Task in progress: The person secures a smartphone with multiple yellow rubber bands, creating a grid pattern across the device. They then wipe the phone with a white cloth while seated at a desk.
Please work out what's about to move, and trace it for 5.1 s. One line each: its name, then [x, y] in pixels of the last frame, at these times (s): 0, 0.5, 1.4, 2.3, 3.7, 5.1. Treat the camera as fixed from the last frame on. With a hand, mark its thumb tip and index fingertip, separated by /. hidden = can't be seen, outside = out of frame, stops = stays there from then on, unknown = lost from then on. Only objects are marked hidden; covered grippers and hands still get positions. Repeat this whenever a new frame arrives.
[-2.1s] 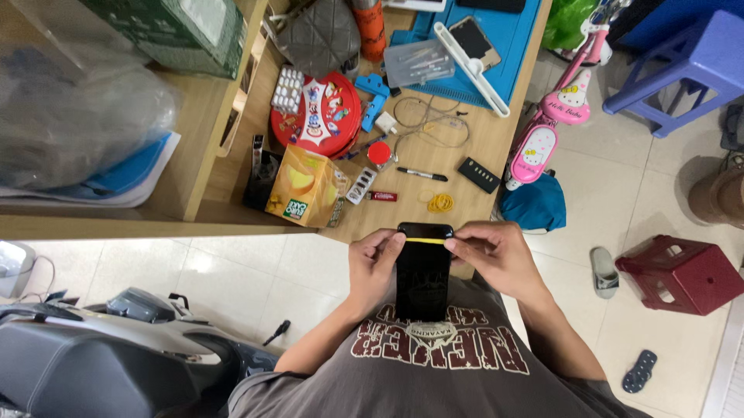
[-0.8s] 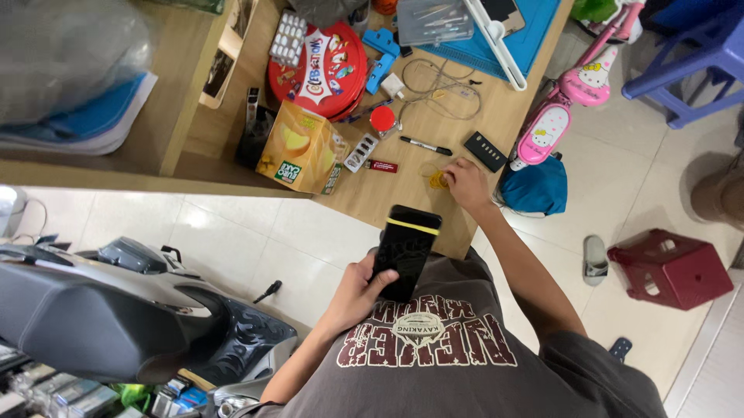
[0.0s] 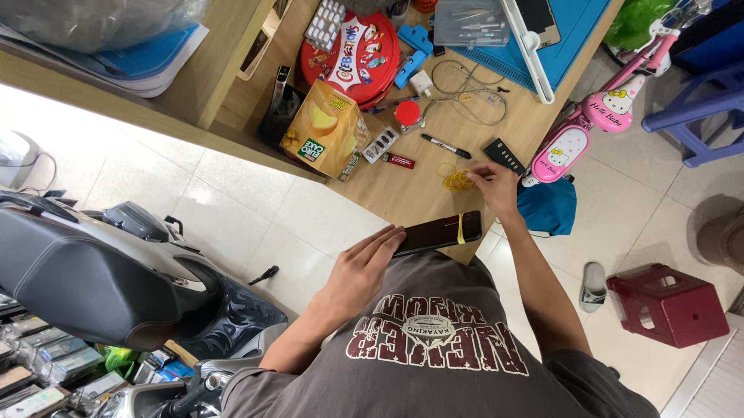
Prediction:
black smartphone: [432, 235] [425, 224] [383, 220] [420, 240] [421, 193] [411, 175]
yellow rubber band: [460, 229] [453, 215] [417, 236] hidden hidden hidden
yellow rubber band: [464, 176] [468, 174] [489, 181] [421, 236] hidden [408, 177]
left hand: [381, 262]/[399, 232] [383, 249]/[396, 224] [369, 219]/[363, 207] [423, 249]/[417, 232] [412, 202]/[418, 189] [398, 183]/[397, 170]
right hand: [469, 174]/[475, 169] [473, 169]/[475, 163] [485, 180]/[493, 168] [427, 238]/[420, 227] [438, 223]/[422, 161] [434, 192]/[426, 155]

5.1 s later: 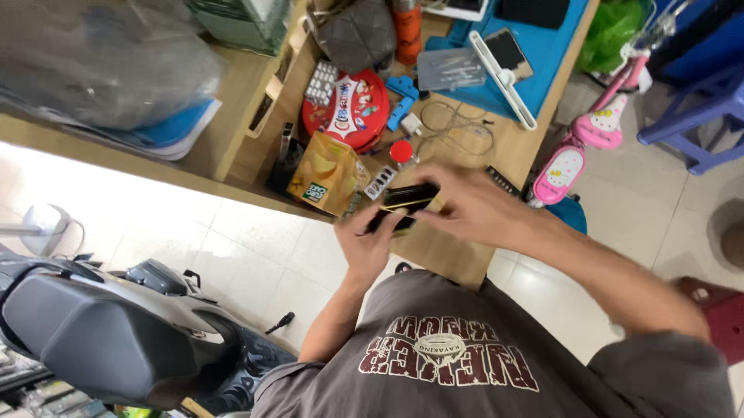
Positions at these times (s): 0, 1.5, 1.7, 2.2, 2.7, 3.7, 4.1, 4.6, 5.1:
black smartphone: [405, 204] [413, 209] [425, 213] [428, 244] [433, 272] [430, 269] [428, 268] [431, 267] [436, 264]
yellow rubber band: hidden [443, 207] [460, 211] [426, 278] [428, 313] [430, 311] [430, 310] [434, 310] [440, 308]
yellow rubber band: [401, 206] [437, 212] [427, 212] [430, 225] [434, 240] [430, 246] [429, 248] [430, 252] [437, 254]
left hand: [393, 213]/[391, 201] [393, 219]/[390, 208] [402, 227]/[401, 214] [425, 243]/[420, 235] [413, 225]/[417, 237] [406, 240]/[408, 255] [407, 236]/[406, 261] [409, 252]/[404, 275] [412, 247]/[411, 270]
right hand: [426, 217]/[414, 185] [435, 221]/[419, 182] [433, 229]/[419, 198] [445, 227]/[437, 208] [459, 237]/[460, 251] [451, 235]/[455, 248] [453, 251]/[449, 263] [452, 245]/[455, 261] [459, 243]/[463, 257]

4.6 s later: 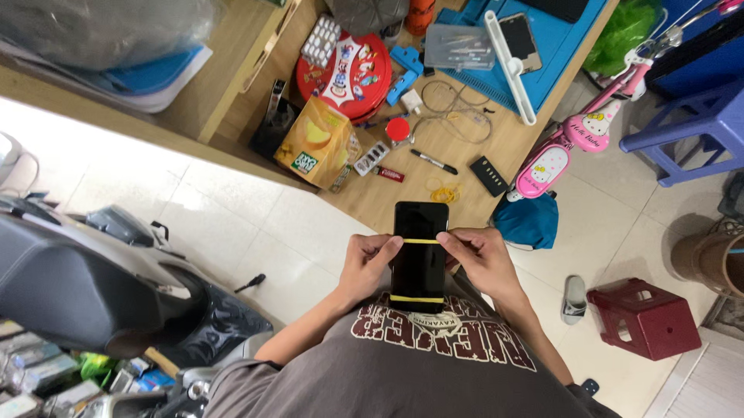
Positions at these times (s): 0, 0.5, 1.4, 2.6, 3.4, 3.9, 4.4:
black smartphone: [418, 257] [425, 256] [424, 252] [423, 256] [397, 234] [398, 228] [427, 214]
yellow rubber band: [416, 300] [423, 299] [421, 295] [418, 299] [404, 272] [410, 262] [436, 250]
yellow rubber band: [420, 242] [428, 245] [424, 252] [424, 258] [397, 239] [399, 231] [433, 216]
left hand: [399, 240]/[391, 262] [404, 236]/[399, 257] [401, 248]/[389, 269] [403, 249]/[405, 263] [376, 222]/[414, 220] [362, 209]/[419, 206] [420, 202]/[428, 203]
right hand: [443, 238]/[443, 253] [451, 237]/[452, 251] [448, 251]/[446, 268] [447, 252]/[447, 269] [427, 232]/[424, 240] [469, 196]/[462, 189] [487, 178]/[493, 177]

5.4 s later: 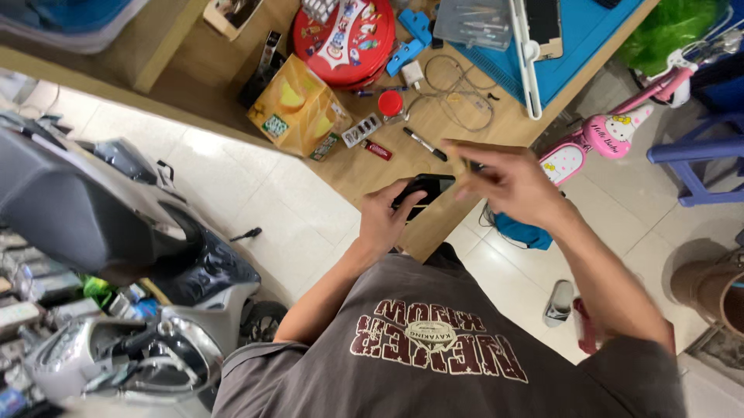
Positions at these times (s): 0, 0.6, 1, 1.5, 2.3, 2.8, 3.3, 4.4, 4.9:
black smartphone: [421, 194] [387, 178] [390, 183] [391, 153] [383, 149] [398, 154] [374, 140] [404, 152] [397, 169]
yellow rubber band: hidden [384, 208] [390, 212] [390, 183] hidden hidden [375, 173] hidden hidden
yellow rubber band: [418, 207] [389, 187] [394, 193] [395, 161] hidden hidden [380, 152] hidden hidden
yellow rubber band: [465, 170] [411, 164] [428, 172] [393, 147] [380, 148] [380, 157] [402, 128] [381, 153] [382, 172]
left hand: [422, 194]/[418, 182] [380, 168]/[386, 159] [377, 175]/[381, 165] [382, 141]/[381, 135] [379, 156]/[379, 144] [385, 153]/[386, 145] [361, 131]/[365, 127] [389, 160]/[388, 148] [380, 170]/[371, 154]
right hand: [465, 180]/[449, 151] [463, 169]/[479, 175] [526, 178]/[521, 193] [430, 179]/[431, 167] [394, 169]/[379, 124] [380, 200]/[381, 183] [525, 153]/[521, 149] [370, 191]/[387, 162] [380, 231]/[369, 216]

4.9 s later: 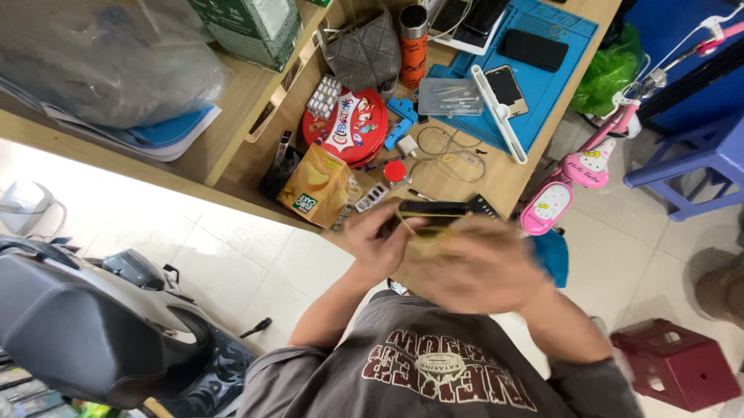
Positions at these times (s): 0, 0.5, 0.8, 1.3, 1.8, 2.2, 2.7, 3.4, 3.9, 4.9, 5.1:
black smartphone: [428, 216] [401, 211] [427, 188] [416, 206] [438, 206] [437, 234] [429, 285] [434, 286] [358, 258] [372, 261] [372, 257]
yellow rubber band: hidden [411, 237] [415, 233] [422, 227] [423, 264] [423, 291] [424, 324] [426, 323] [389, 257] [388, 273] [388, 269]
yellow rubber band: hidden [412, 223] [417, 220] [426, 215] [427, 244] [428, 264] [429, 288] [433, 290] [374, 258] [389, 267] [389, 264]
yellow rubber band: [418, 218] [429, 204] [406, 191] [441, 200] [437, 206] [435, 229] [432, 251] [436, 256] [350, 258] [369, 260] [370, 256]
left hand: [412, 219]/[401, 207] [383, 212]/[383, 210] [409, 202]/[397, 186] [397, 206]/[396, 201] [402, 216]/[406, 198] [437, 240]/[436, 226] [415, 248]/[421, 251] [411, 262]/[421, 255] [362, 261]/[353, 252] [380, 264]/[375, 254] [380, 261]/[375, 252]
right hand: [431, 270]/[420, 256] [555, 214]/[529, 197] [382, 238]/[394, 210] [531, 194]/[512, 191] [438, 224]/[426, 184] [455, 236]/[452, 226] [458, 255]/[457, 260] [467, 261]/[469, 262] [457, 231]/[460, 225] [458, 224]/[461, 219] [458, 218]/[460, 211]

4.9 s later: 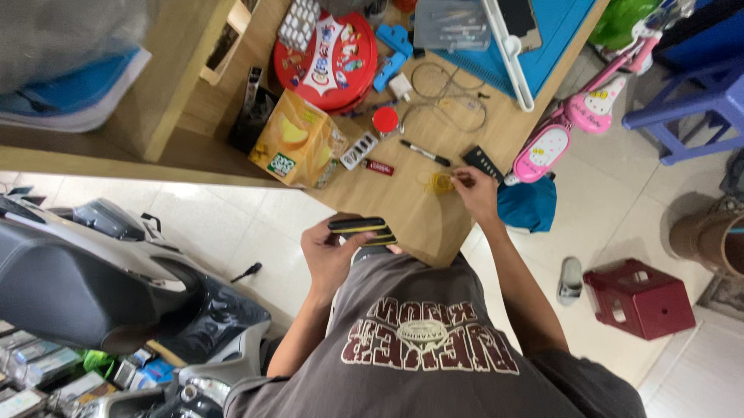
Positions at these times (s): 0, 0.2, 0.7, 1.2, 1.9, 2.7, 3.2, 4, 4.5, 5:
black smartphone: [362, 230] [361, 225] [367, 216] [368, 214] [385, 212] [403, 238] [379, 249] [377, 199] [365, 214] [367, 218]
yellow rubber band: [379, 243] [379, 238] hidden hidden [376, 182] [398, 271] [358, 281] [421, 208] hidden hidden
yellow rubber band: [380, 237] [380, 233] hidden hidden [393, 197] [402, 252] [385, 260] [374, 200] hidden hidden
yellow rubber band: [358, 229] [359, 224] [368, 220] [370, 218] [402, 221] [409, 224] [408, 232] [331, 190] hidden hidden
yellow rubber band: [450, 180] [447, 176] [456, 152] [455, 165] [447, 216] [436, 210] [409, 218] [443, 214] [423, 221] [381, 213]
left hand: [370, 233]/[364, 222] [369, 230]/[365, 219] [378, 221]/[371, 211] [378, 220]/[370, 209] [391, 252]/[390, 215] [382, 217]/[399, 206] [393, 221]/[395, 220] [331, 202]/[330, 183] [370, 220]/[354, 209] [376, 223]/[360, 210]
right hand: [453, 178]/[456, 173] [453, 173]/[456, 164] [460, 156]/[459, 147] [457, 167]/[458, 154] [441, 237]/[451, 212] [432, 212]/[434, 201] [414, 223]/[411, 206] [436, 213]/[444, 207] [418, 258]/[409, 182] [381, 248]/[364, 182]

